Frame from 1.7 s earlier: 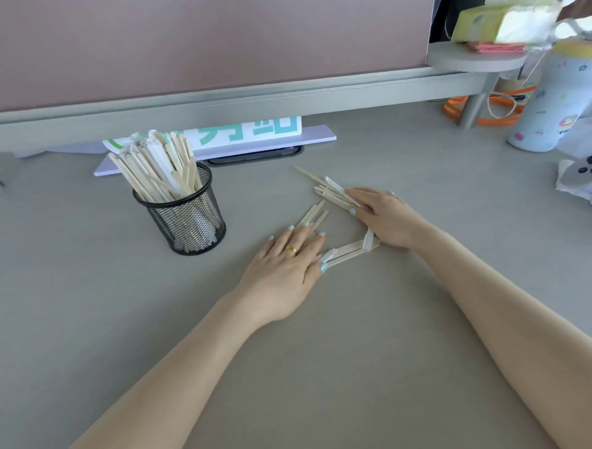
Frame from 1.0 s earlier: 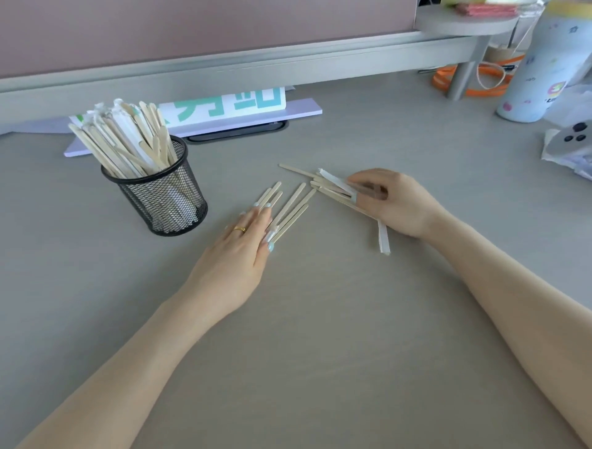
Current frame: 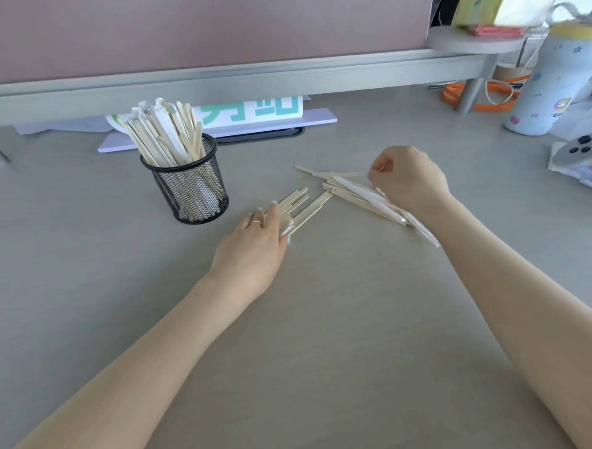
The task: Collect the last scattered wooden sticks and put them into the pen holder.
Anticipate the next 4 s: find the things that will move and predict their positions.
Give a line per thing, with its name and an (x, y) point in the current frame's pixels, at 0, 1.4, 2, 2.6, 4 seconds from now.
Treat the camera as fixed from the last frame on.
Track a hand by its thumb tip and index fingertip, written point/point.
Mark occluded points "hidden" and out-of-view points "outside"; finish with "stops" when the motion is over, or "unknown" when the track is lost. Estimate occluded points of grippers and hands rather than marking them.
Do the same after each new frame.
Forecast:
bunch of wooden sticks: (268, 227) (257, 245) (255, 241) (257, 241) (243, 245)
bunch of wooden sticks: (370, 200) (351, 205) (353, 205) (359, 208) (357, 208)
left hand: (285, 231)/(272, 193) (256, 242)/(266, 238) (259, 242)/(265, 220) (255, 241)/(265, 221) (233, 245)/(247, 250)
right hand: (379, 172)/(371, 173) (350, 202)/(361, 209) (348, 201)/(352, 193) (357, 207)/(359, 196) (365, 210)/(352, 205)

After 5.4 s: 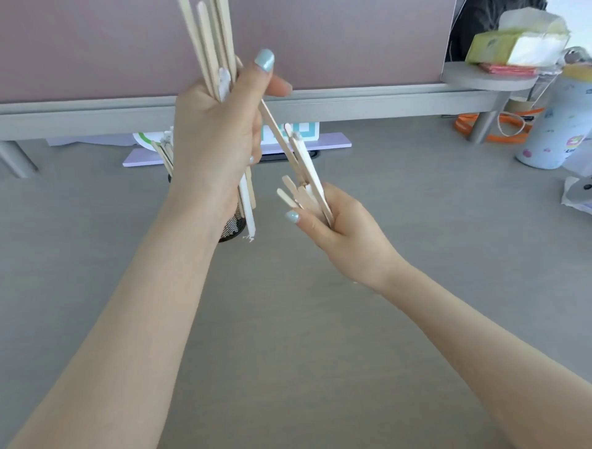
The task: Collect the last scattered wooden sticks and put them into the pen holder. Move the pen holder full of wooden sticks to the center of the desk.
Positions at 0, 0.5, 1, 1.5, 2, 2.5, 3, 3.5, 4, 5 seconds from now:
black mesh pen holder: (220, 206) (220, 206) (220, 206) (220, 206) (220, 206) (220, 206) (220, 206) (220, 206) (227, 214) (251, 214)
bunch of wooden sticks: (228, 106) (222, 132) (300, 203) (299, 214) (222, 176) (141, 136) (191, 163) (183, 169) hidden hidden
bunch of wooden sticks: (319, 206) (395, 184) (370, 211) (369, 220) (378, 204) (284, 95) (232, 141) (227, 159) hidden hidden
left hand: (265, 50)/(286, 95) (156, 22)/(168, 69) (319, 176)/(314, 203) (317, 160)/(305, 184) unknown
right hand: (284, 208)/(297, 221) (365, 144)/(388, 184) (340, 186)/(351, 206) (341, 187)/(353, 217) (364, 165)/(369, 203) (277, 55)/(267, 93) (220, 121)/(222, 145) (196, 149)/(236, 127) (209, 185)/(221, 149) (238, 230)/(271, 195)

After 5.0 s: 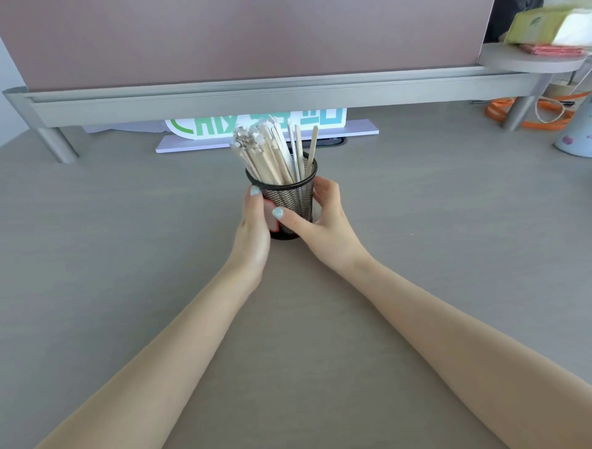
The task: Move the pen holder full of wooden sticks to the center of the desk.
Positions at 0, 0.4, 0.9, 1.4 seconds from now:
black mesh pen holder: (285, 198) (320, 208) (351, 200) (396, 162)
left hand: (253, 186)/(275, 213) (304, 245)/(300, 211) (352, 234)/(329, 202) (395, 187)/(375, 164)
right hand: (275, 213)/(305, 179) (313, 214)/(335, 174) (362, 234)/(365, 190) (404, 189)/(408, 171)

